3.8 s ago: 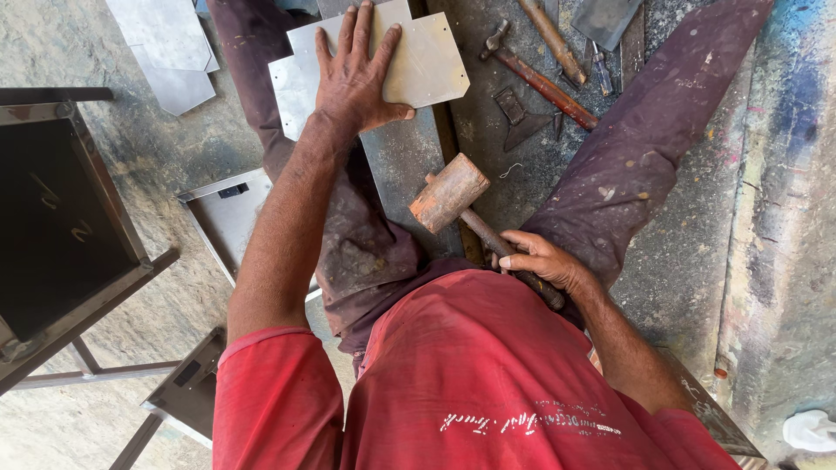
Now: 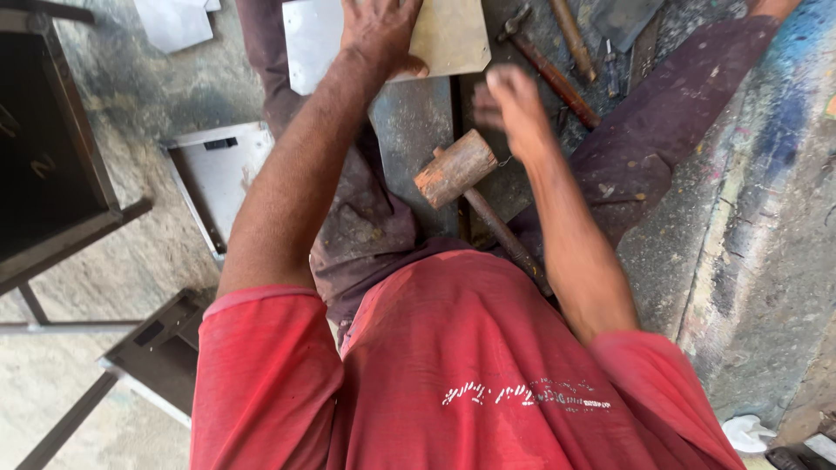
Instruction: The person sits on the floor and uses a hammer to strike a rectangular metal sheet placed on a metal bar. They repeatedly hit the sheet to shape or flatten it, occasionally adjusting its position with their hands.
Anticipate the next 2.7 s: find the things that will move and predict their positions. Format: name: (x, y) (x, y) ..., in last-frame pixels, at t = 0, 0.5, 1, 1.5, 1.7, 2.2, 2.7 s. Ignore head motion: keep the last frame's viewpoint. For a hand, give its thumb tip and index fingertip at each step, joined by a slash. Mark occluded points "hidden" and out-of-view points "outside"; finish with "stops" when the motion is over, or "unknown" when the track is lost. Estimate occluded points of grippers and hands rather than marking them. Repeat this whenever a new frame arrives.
wooden mallet: (468, 187) (515, 130) (549, 71) (639, 52) (814, 44) outside (776, 43)
right hand: (484, 69)/(480, 64) (519, 220)/(528, 196) (542, 175)/(567, 140) (575, 151)/(609, 115) (655, 152)/(712, 123) (645, 116)/(687, 83) (639, 130)/(674, 95)

